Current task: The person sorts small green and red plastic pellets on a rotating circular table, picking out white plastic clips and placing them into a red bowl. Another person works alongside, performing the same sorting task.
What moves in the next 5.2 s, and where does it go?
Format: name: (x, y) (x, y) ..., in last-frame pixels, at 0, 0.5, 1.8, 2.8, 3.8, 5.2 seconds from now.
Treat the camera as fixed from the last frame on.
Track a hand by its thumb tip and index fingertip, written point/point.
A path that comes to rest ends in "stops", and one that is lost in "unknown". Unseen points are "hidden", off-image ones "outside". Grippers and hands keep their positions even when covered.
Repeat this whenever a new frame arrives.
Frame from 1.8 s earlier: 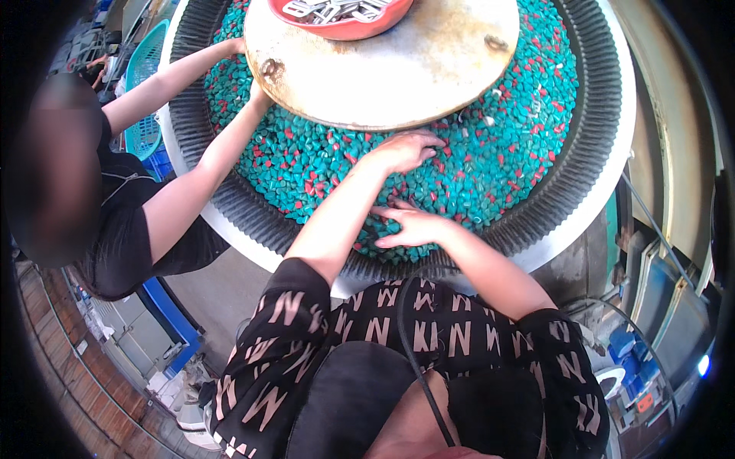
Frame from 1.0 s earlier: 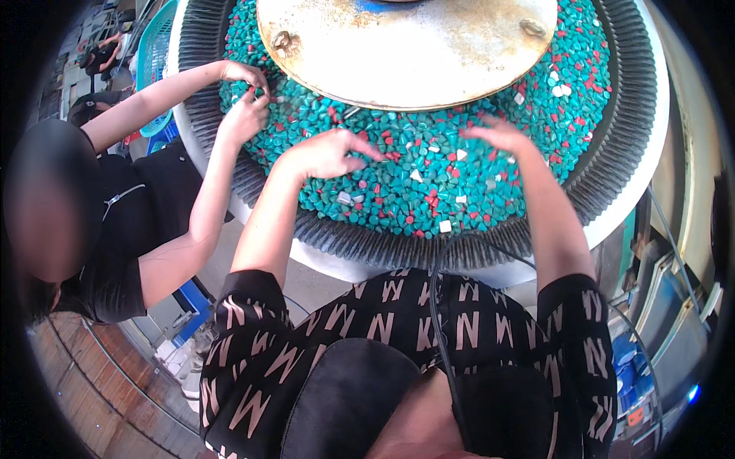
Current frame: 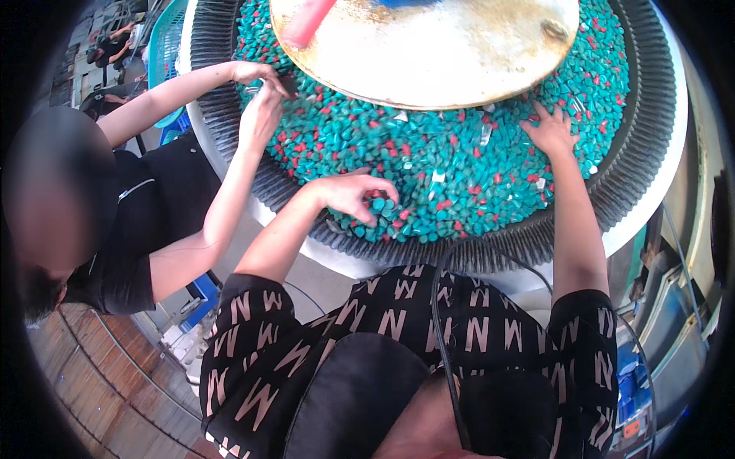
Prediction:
silver-white buckle clip: hidden (381, 195) outside hidden hidden hidden
left hand: (372, 223)/(393, 202) (376, 215)/(383, 181) outside (522, 153)/(516, 136) (357, 153)/(374, 150) (432, 167)/(452, 131)
right hand: (520, 126)/(534, 104) (416, 200)/(416, 168) outside (439, 203)/(444, 196) (381, 226)/(367, 209) (457, 164)/(460, 163)

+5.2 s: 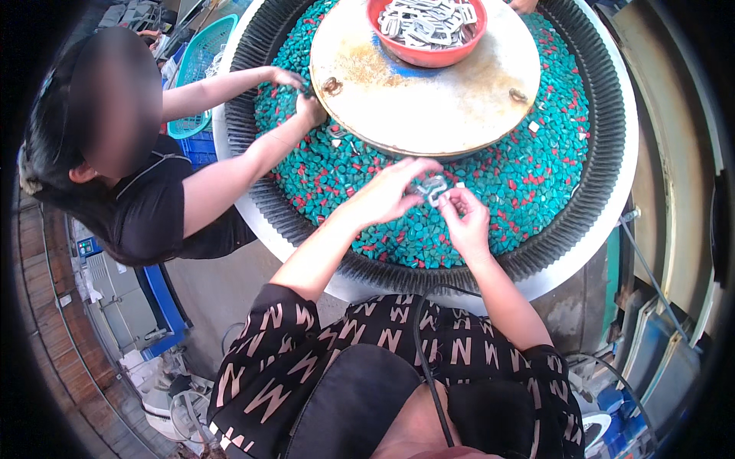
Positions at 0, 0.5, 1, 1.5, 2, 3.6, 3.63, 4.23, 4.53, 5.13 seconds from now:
silver-white buckle clip: (430, 185) (448, 176) (454, 173) (464, 174) (416, 44) hidden hidden hidden hidden hidden
silver-white buckle clip: (438, 194) (460, 187) (467, 184) (473, 174) (448, 28) hidden hidden hidden hidden hidden
left hand: (422, 197)/(438, 169) (444, 183)/(457, 164) (447, 164)/(460, 146) (455, 179)/(455, 167) (411, 60)/(403, 42) (368, 248)/(379, 238) (362, 245)/(377, 236) (428, 224)/(427, 228) (387, 212)/(405, 214) (382, 224)/(376, 210)
right hand: (441, 198)/(443, 197) (477, 176)/(463, 171) (474, 181)/(477, 165) (485, 166)/(492, 170) (467, 38)/(487, 34) (511, 171)/(528, 161) (505, 173)/(520, 163) (447, 188)/(447, 185) (402, 249)/(410, 216) (444, 234)/(447, 224)

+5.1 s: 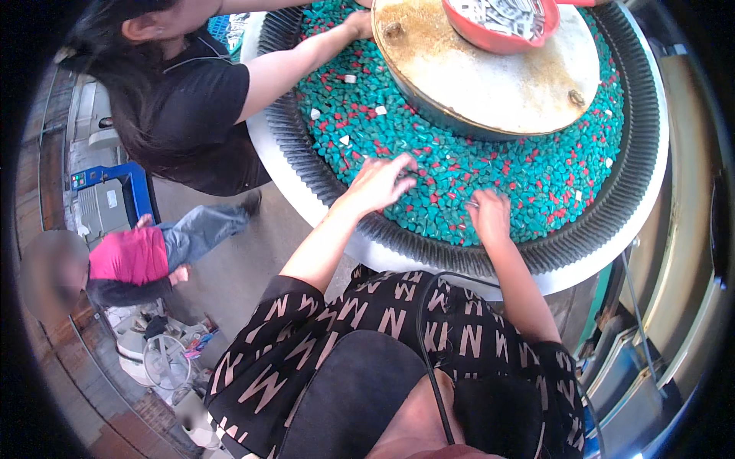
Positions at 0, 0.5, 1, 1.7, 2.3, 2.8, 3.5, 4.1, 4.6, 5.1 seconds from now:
silver-white buckle clip: (473, 203) (544, 26) hidden hidden hidden hidden hidden hidden hidden hidden
left hand: (417, 185)/(412, 170) (492, 34)/(495, 15) (424, 215)/(428, 210) (493, 204)/(484, 194) (507, 167)/(515, 150) (452, 191)/(454, 199) (366, 182)/(390, 167) outside (362, 49)/(362, 45) (363, 203)/(363, 197)
right hand: (469, 210)/(474, 201) (540, 45)/(568, 70) (549, 163)/(567, 161) (572, 170)/(582, 170) (526, 163)/(533, 157) (503, 171)/(512, 158) (434, 205)/(431, 187) (350, 175)/(362, 159) (337, 160)/(352, 148) (394, 234)/(406, 229)

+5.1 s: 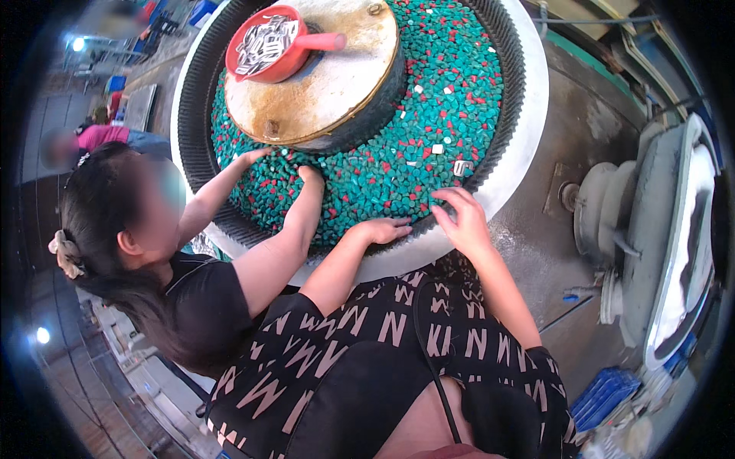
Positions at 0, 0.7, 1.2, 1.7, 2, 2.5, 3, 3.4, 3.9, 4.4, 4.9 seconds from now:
silver-white buckle clip: (462, 169) (402, 115) hidden hidden hidden hidden hidden hidden hidden hidden hidden
left hand: (408, 232)/(404, 231) (395, 128)/(391, 122) (388, 123)/(389, 124) (407, 129)/(406, 132) (415, 148)/(402, 134) (420, 132)/(408, 130) (400, 186)/(413, 191) (370, 199)/(386, 188) (369, 173)/(366, 168) (356, 200)/(364, 193) (356, 173)/(335, 175)
right hand: (436, 207)/(437, 195) (565, 171)/(563, 167) (517, 161)/(519, 153) (536, 171)/(539, 163) (535, 186)/(537, 178) (525, 162)/(525, 156) (442, 143)/(443, 135) (409, 177)/(396, 162) (424, 192)/(417, 189) (423, 170)/(419, 160) (462, 142)/(462, 127)

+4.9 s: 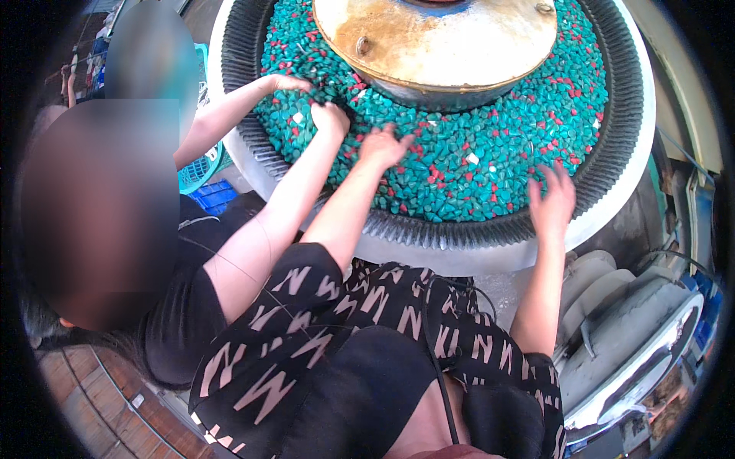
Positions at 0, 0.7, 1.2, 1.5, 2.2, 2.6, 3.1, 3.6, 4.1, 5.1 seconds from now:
left hand: (411, 136)/(385, 125) (435, 126)/(414, 123) (542, 101)/(528, 84) (516, 136)/(502, 141) (493, 133)/(479, 123) (451, 208)/(440, 200) (368, 110)/(371, 106) (434, 198)/(435, 190) (432, 154)/(428, 157) (538, 86)/(525, 70)
right hand: (535, 180)/(542, 167) (595, 220)/(607, 213) (584, 202)/(606, 197) (587, 189)/(613, 185) (596, 195)/(617, 187) (566, 188)/(581, 175) (549, 185)/(561, 173) (565, 211)/(574, 199) (609, 269)/(615, 263) (590, 283)/(595, 277)

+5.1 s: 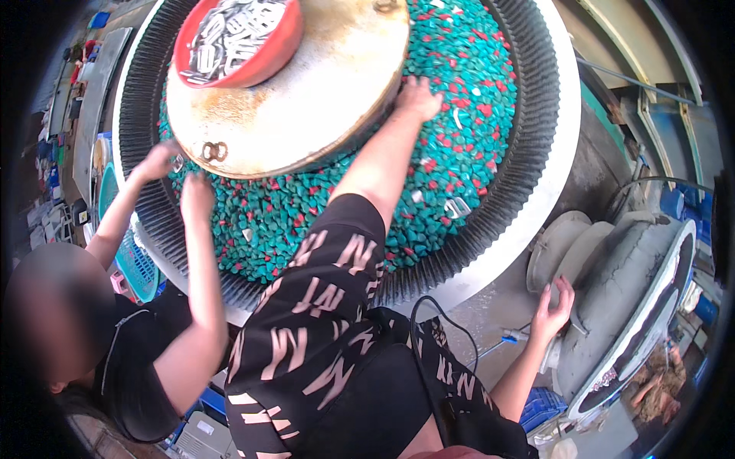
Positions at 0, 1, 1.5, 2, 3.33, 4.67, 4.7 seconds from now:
silver-white buckle clip: (457, 208) (484, 156) (440, 201) hidden hidden hidden hidden
left hand: (439, 90)/(422, 77) (318, 196)/(325, 192) (337, 272)/(339, 263) (314, 267)/(315, 247) (434, 171)/(430, 177) (300, 6)/outside (356, 7)/outside
right hand: (550, 288)/(555, 280) (474, 169)/(481, 159) (442, 191)/(445, 181) (251, 17)/outside (484, 353)/(482, 353) (485, 315)/(484, 313) (484, 318)/(484, 316)

